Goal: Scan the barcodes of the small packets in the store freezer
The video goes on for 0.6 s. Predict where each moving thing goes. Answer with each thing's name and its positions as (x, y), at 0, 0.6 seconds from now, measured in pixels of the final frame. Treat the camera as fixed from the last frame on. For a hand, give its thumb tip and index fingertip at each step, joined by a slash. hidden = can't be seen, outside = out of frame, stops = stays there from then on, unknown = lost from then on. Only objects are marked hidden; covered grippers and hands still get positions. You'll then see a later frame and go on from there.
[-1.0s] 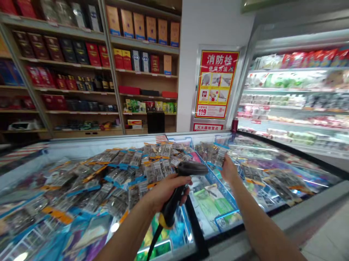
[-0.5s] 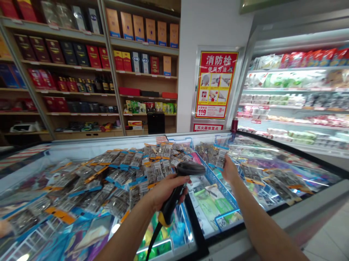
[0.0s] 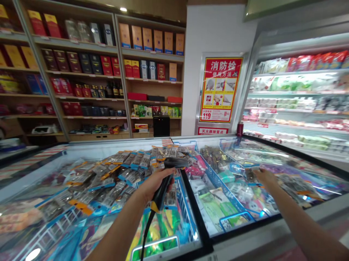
black and yellow barcode scanner: (167, 178) (153, 178)
left hand: (176, 168)/(174, 177) (161, 168)/(161, 176)
right hand: (254, 169)/(254, 171) (175, 173)/(176, 172)

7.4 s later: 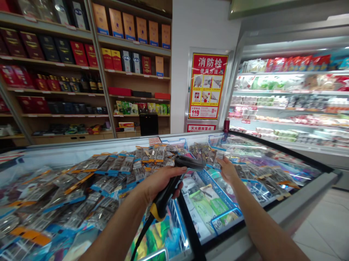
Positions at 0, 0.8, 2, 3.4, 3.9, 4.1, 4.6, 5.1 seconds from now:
black and yellow barcode scanner: (176, 181) (173, 180) (173, 182) (175, 182) (173, 177) (176, 178) (207, 173) (204, 201)
clear packet with blue edges: (217, 159) hidden (219, 162) hidden (226, 163) hidden hidden hidden
left hand: (187, 168)/(184, 178) (185, 168)/(181, 177) (187, 170)/(184, 178) (187, 170)/(182, 178) (185, 166)/(181, 174) (190, 168)/(186, 172) (186, 176)/(179, 167) (151, 167)/(153, 165)

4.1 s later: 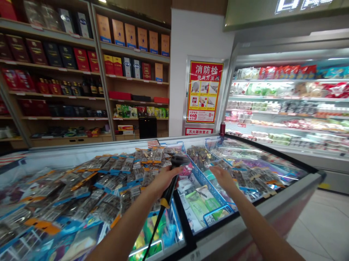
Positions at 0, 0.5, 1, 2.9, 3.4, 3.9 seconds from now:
black and yellow barcode scanner: (173, 176) (201, 172) (197, 196) (299, 201) (242, 170) (202, 174)
left hand: (186, 168)/(182, 172) (182, 175)/(176, 167) (151, 167)/(152, 166) unknown
right hand: (210, 168)/(208, 170) (202, 167)/(197, 168) (190, 187)/(189, 191) (286, 187)/(285, 189) (236, 163)/(237, 166) (199, 165)/(198, 169)

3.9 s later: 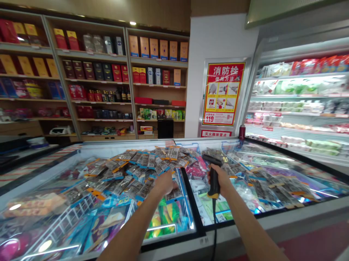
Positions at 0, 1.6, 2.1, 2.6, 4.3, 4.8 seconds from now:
black and yellow barcode scanner: (213, 173) (200, 185) (227, 175) (264, 175) (152, 169) (155, 168)
clear packet with blue edges: hidden (167, 156) (184, 165) (212, 167) hidden hidden
clear packet with orange edges: hidden hidden hidden hidden (181, 167) (193, 163)
right hand: (211, 165)/(210, 168) (193, 176)/(193, 182) (222, 167)/(221, 170) (257, 168)/(257, 171) (182, 164)/(186, 166) (195, 161)/(195, 155)

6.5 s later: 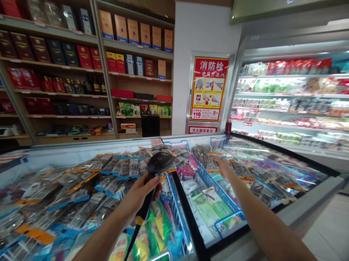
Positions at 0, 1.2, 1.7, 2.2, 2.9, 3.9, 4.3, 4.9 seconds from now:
black and yellow barcode scanner: (153, 181) (160, 193) (159, 200) (159, 207) (162, 200) (184, 192) (195, 198) (189, 200)
clear packet with orange edges: (214, 162) (202, 160) (192, 157) (199, 162) (203, 166) (207, 165) (209, 165) (211, 165)
left hand: (162, 175)/(161, 182) (165, 180)/(164, 194) unknown
right hand: (211, 158)/(208, 158) (209, 150)/(199, 150) (197, 147)/(189, 152) (204, 151)/(194, 154) (210, 156)/(201, 158) (214, 158)/(203, 160) unknown

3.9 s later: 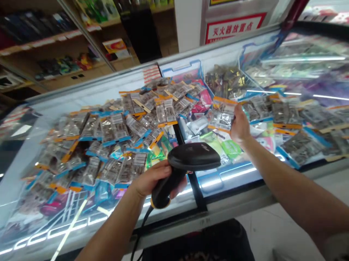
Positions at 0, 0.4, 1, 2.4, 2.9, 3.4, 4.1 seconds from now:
black and yellow barcode scanner: (180, 170) (195, 176) (188, 177) (126, 155) (121, 165) (151, 146) (160, 175)
clear packet with orange edges: (223, 115) (225, 116) (229, 118) (221, 101) hidden hidden hidden
clear packet with orange edges: hidden hidden hidden hidden (173, 113) (191, 103) (222, 85)
left hand: (171, 171)/(187, 178) (189, 176)/(199, 184) (184, 173)/(194, 176) (118, 143)/(135, 153) (113, 151)/(133, 162) (145, 131)/(161, 144) (161, 166)/(172, 168)

